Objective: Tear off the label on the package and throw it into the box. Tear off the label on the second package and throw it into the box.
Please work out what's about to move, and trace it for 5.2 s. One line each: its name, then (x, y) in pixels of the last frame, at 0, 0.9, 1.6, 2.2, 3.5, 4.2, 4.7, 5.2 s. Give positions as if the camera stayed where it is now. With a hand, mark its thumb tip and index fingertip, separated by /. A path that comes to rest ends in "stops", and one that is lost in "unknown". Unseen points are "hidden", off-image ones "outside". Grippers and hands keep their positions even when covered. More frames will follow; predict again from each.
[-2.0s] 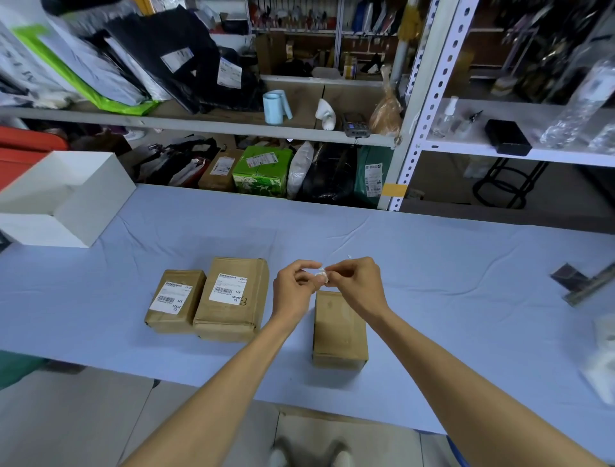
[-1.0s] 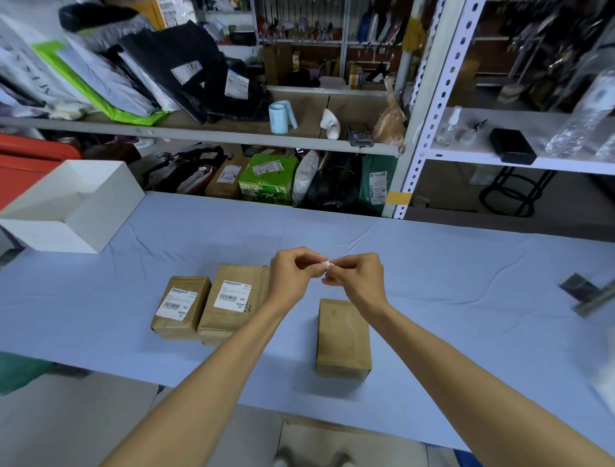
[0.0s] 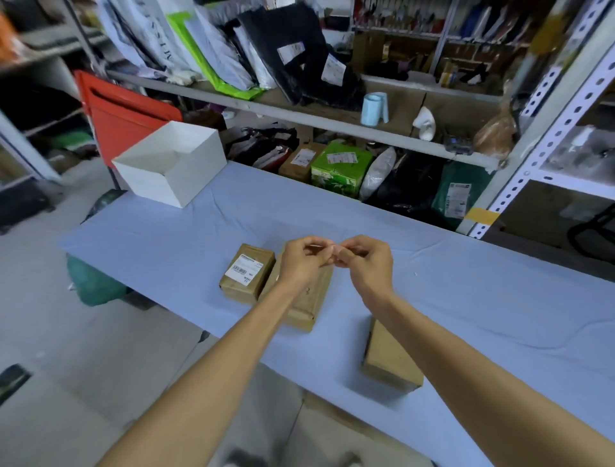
small crumpled white label: (335, 252) (154, 185) (135, 142) (147, 139) hidden hidden hidden hidden
large cardboard package marked 3: (306, 294) (306, 294) (306, 294) (306, 294) (306, 294) (306, 294) (306, 294) (298, 282)
left hand: (329, 250)/(330, 247) (149, 188)/(150, 189) (125, 153)/(128, 150) (128, 138)/(131, 135) (283, 218)/(288, 220) (280, 246)/(284, 247) (288, 273)/(290, 271) (277, 294)/(285, 277)
right hand: (339, 250)/(338, 253) (152, 189)/(158, 184) (145, 143)/(135, 140) (140, 140)/(148, 137) (305, 220)/(325, 222) (315, 268)/(334, 260) (318, 285)/(337, 274) (294, 302)/(329, 262)

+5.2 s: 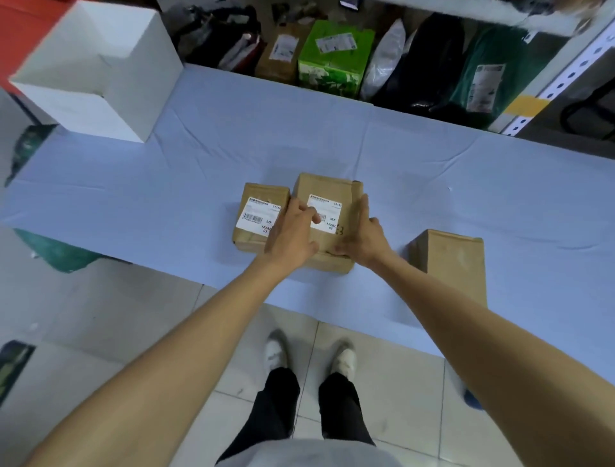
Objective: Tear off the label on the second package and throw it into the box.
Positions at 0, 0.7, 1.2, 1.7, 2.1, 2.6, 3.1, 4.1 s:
large cardboard package marked 3: (327, 221) (356, 230) stops
left hand: (312, 243)/(317, 220) (343, 259)/(339, 212) (343, 251)/(339, 206) (345, 245)/(343, 199) (345, 245)/(344, 202) (346, 246)/(341, 200) (343, 244)/(344, 205) (347, 200)/(344, 200)
right hand: (333, 248)/(366, 193) (370, 258)/(395, 213) (365, 276)/(393, 218) (371, 267)/(391, 220) (371, 267)/(393, 218) (370, 270)/(391, 218) (379, 251)/(390, 223) (370, 268)/(395, 220)

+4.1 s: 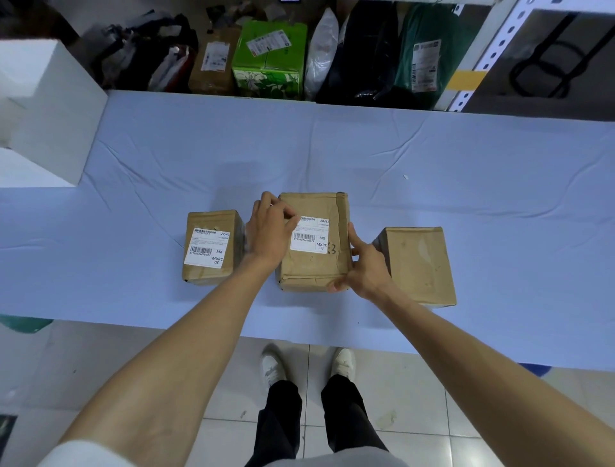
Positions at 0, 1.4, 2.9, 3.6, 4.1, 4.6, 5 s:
left hand: (297, 213)/(294, 214) (298, 236)/(296, 213) (298, 225)/(295, 211) (297, 220)/(296, 217) (298, 224)/(300, 221) (299, 229)/(297, 225) (298, 231)/(295, 227)
right hand: (332, 281)/(350, 224) (331, 288)/(348, 222) (332, 286)/(349, 221) (329, 291)/(347, 220) (330, 288)/(349, 224) (336, 282)/(340, 237) (334, 274)/(343, 228)

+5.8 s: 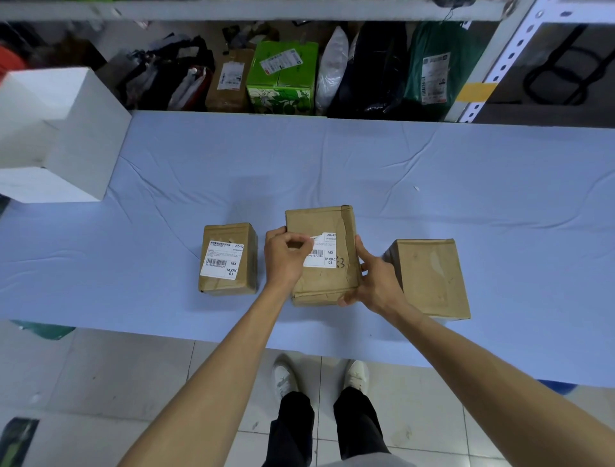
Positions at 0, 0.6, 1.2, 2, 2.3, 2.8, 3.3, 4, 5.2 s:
right hand: (340, 294)/(355, 238) (346, 288)/(355, 240) (346, 285)/(358, 236) (343, 292)/(352, 245) (342, 288)/(355, 241) (342, 296)/(352, 242) (338, 295)/(362, 240) (351, 270)/(356, 250) (336, 294)/(360, 238)

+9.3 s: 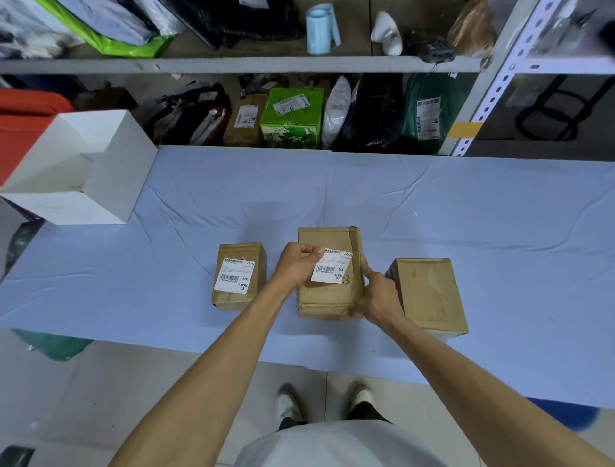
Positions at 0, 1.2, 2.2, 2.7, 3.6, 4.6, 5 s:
large cardboard package marked 3: (331, 272) (332, 273) (334, 281) (333, 280) (332, 281) (332, 297) (332, 297)
white barcode shipping label: (332, 266) (295, 215) (294, 227) (291, 230) (291, 227) (330, 245) (330, 244)
left hand: (321, 248)/(321, 252) (305, 262)/(285, 218) (321, 296)/(292, 235) (317, 296)/(289, 237) (311, 293)/(286, 232) (316, 238)/(313, 233) (316, 242)/(312, 240)
right hand: (344, 314)/(365, 255) (329, 304)/(362, 260) (337, 270)/(362, 256) (313, 283)/(358, 253) (347, 258)/(363, 254) (351, 254)/(349, 241) (348, 256)/(337, 252)

